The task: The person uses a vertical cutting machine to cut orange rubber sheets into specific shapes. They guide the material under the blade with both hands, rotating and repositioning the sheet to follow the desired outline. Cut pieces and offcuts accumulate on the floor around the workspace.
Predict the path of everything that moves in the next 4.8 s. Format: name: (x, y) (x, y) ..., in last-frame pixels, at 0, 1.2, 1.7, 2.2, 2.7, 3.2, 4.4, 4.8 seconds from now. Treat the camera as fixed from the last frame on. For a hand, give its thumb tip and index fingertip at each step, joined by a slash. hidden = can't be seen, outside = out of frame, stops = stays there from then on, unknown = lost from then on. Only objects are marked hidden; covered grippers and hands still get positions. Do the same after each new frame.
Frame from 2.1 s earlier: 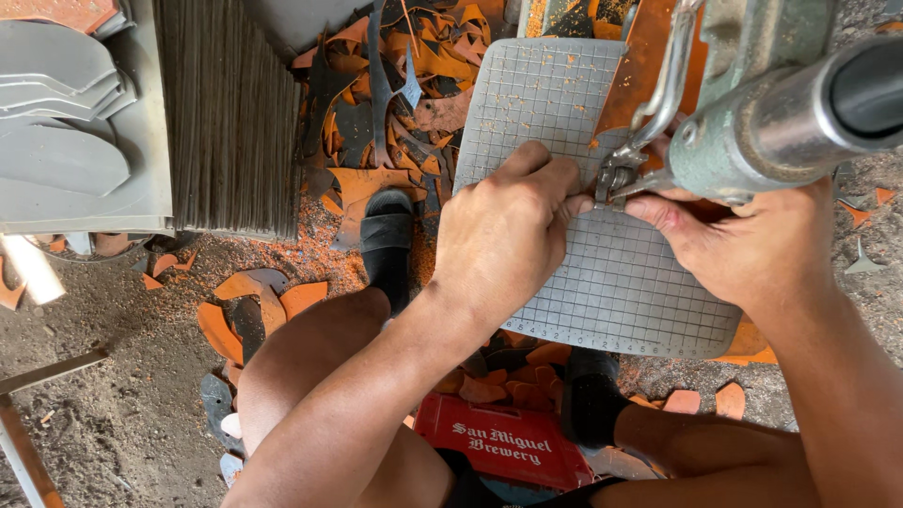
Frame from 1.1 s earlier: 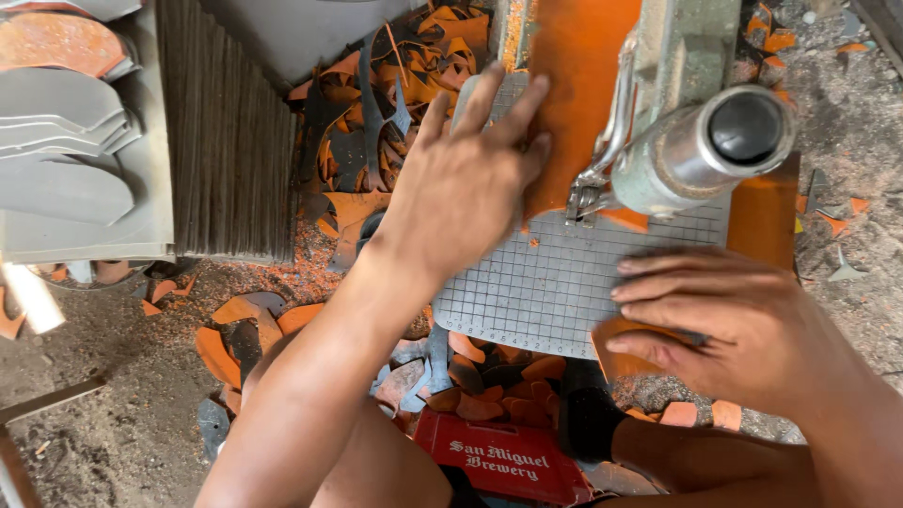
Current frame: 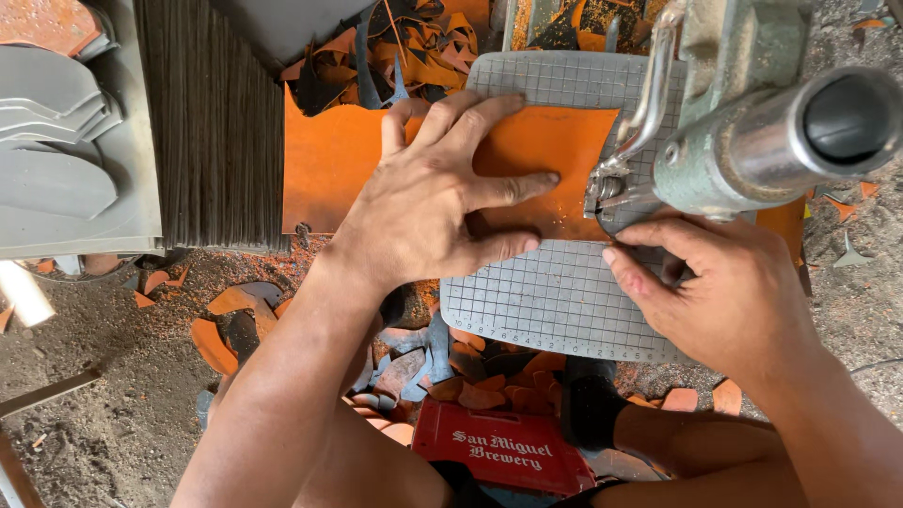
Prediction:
orange rubber sheet: (459, 169) (431, 210) (437, 245) (453, 267) (487, 274) (504, 294) (582, 361) (626, 325)
left hand: (531, 255)/(542, 187) (565, 246)/(546, 171) (576, 243)/(537, 172) (583, 247)/(529, 173) (531, 323)/(516, 253) (565, 323)/(531, 254) (582, 389)/(551, 311) (538, 343)/(537, 294)
right hand: (608, 262)/(626, 236) (632, 223)/(643, 205) (709, 201)/(719, 169) (611, 250)/(616, 202) (609, 250)/(608, 209) (612, 233)/(619, 199) (621, 299)/(632, 233) (584, 386)/(625, 283)

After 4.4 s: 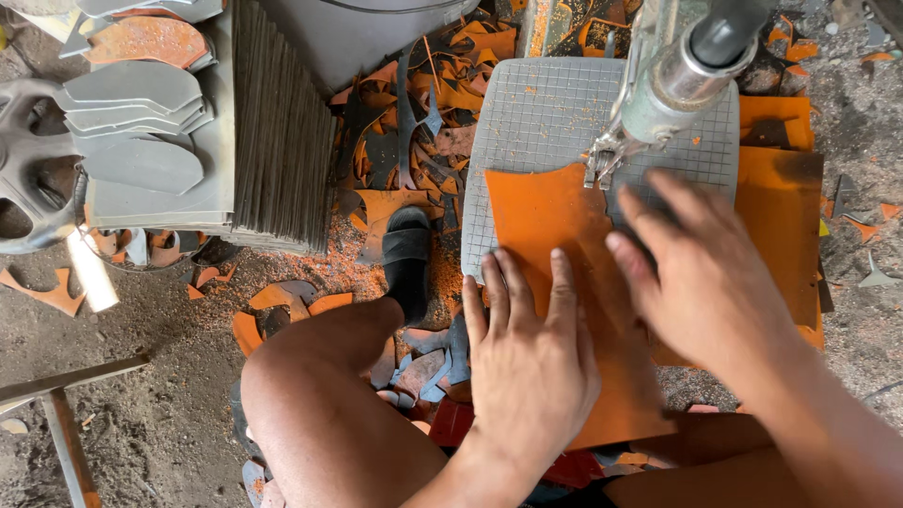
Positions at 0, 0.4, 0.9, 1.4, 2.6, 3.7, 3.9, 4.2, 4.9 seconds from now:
orange rubber sheet: (578, 296) (619, 270) (621, 243) (625, 235) (643, 206) (649, 195) (654, 195) (655, 189) (623, 137)
left hand: (578, 322)/(553, 253) (541, 281)/(541, 239) (531, 262)/(542, 207) (541, 255)/(545, 205) (553, 234)/(557, 177) (560, 222)/(552, 159) (560, 218)/(551, 158) (568, 216)/(553, 159) (558, 204)/(547, 149)
right hand: (615, 247)/(626, 194) (583, 331)/(620, 239) (603, 317)/(622, 232) (611, 310)/(628, 224) (626, 269)/(630, 189) (637, 251)/(649, 177) (640, 255)/(658, 183) (653, 244)/(670, 178) (660, 206)/(681, 165)

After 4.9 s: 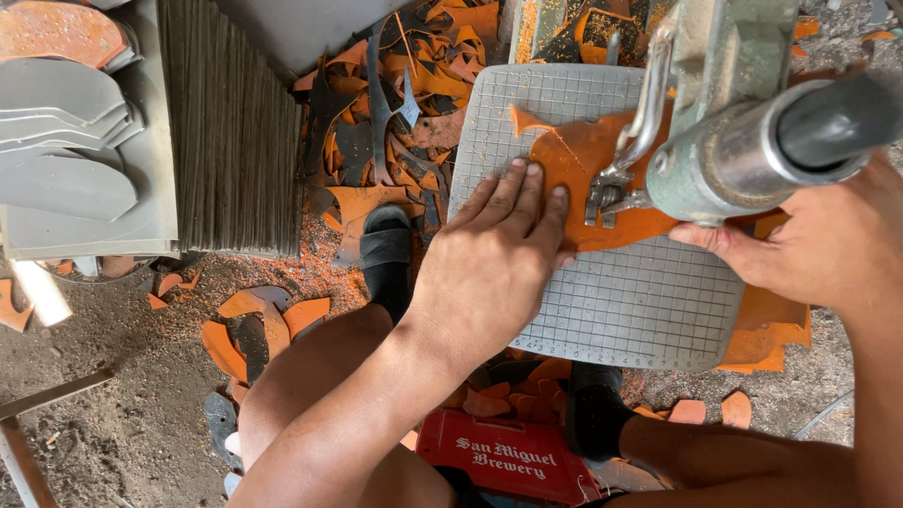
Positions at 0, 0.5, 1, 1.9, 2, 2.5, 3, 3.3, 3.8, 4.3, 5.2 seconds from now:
orange rubber sheet: (642, 169) (629, 143) (615, 129) (584, 110) (580, 106) (576, 93) (531, 105) (526, 107) (520, 107) (517, 108) (530, 105)
left hand: (570, 254)/(556, 190) (523, 234)/(539, 197) (505, 224)/(534, 191) (535, 227)/(516, 217) (535, 227)/(519, 219) (550, 253)/(566, 183) (570, 270)/(553, 198) (584, 269)/(548, 205) (589, 265)/(551, 203) (590, 256)/(552, 194) (577, 242)/(552, 184)
right hand: (681, 240)/(705, 193) (714, 200)/(729, 140) (705, 169)/(720, 114) (691, 129)/(705, 87) (681, 125)/(693, 83) (667, 111)/(679, 79) (650, 229)/(666, 203) (614, 281)/(628, 258) (622, 267)/(637, 244) (620, 259)/(635, 236) (624, 243)/(641, 226)

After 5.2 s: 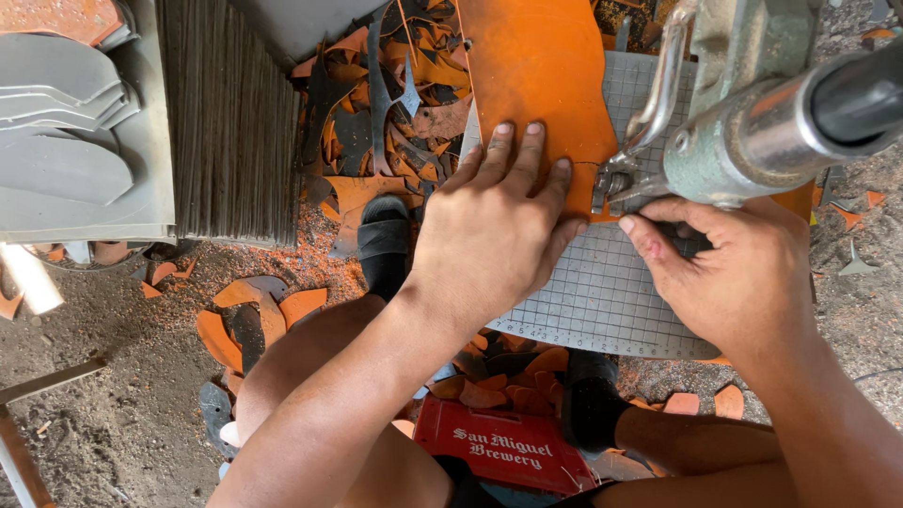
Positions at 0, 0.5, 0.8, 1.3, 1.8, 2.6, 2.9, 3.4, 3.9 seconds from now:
orange rubber sheet: (536, 82) (523, 79) (512, 75) (501, 57) (559, 36) (761, 173) (749, 242) (725, 227) (709, 225)
left hand: (581, 223)/(557, 165) (581, 211)/(556, 157) (583, 207)/(558, 153) (577, 187)/(553, 134) (518, 123)/(557, 49) (560, 137)/(652, 78) (567, 240)/(562, 225) (571, 269)/(577, 216) (578, 269)/(572, 203)
right hand: (628, 225)/(646, 208) (627, 213)/(644, 198) (628, 208)/(646, 195) (640, 188)/(657, 181) (500, 268)/(546, 179) (680, 161)/(691, 154) (662, 232)/(684, 196) (635, 250)/(682, 174) (630, 247)/(683, 185)

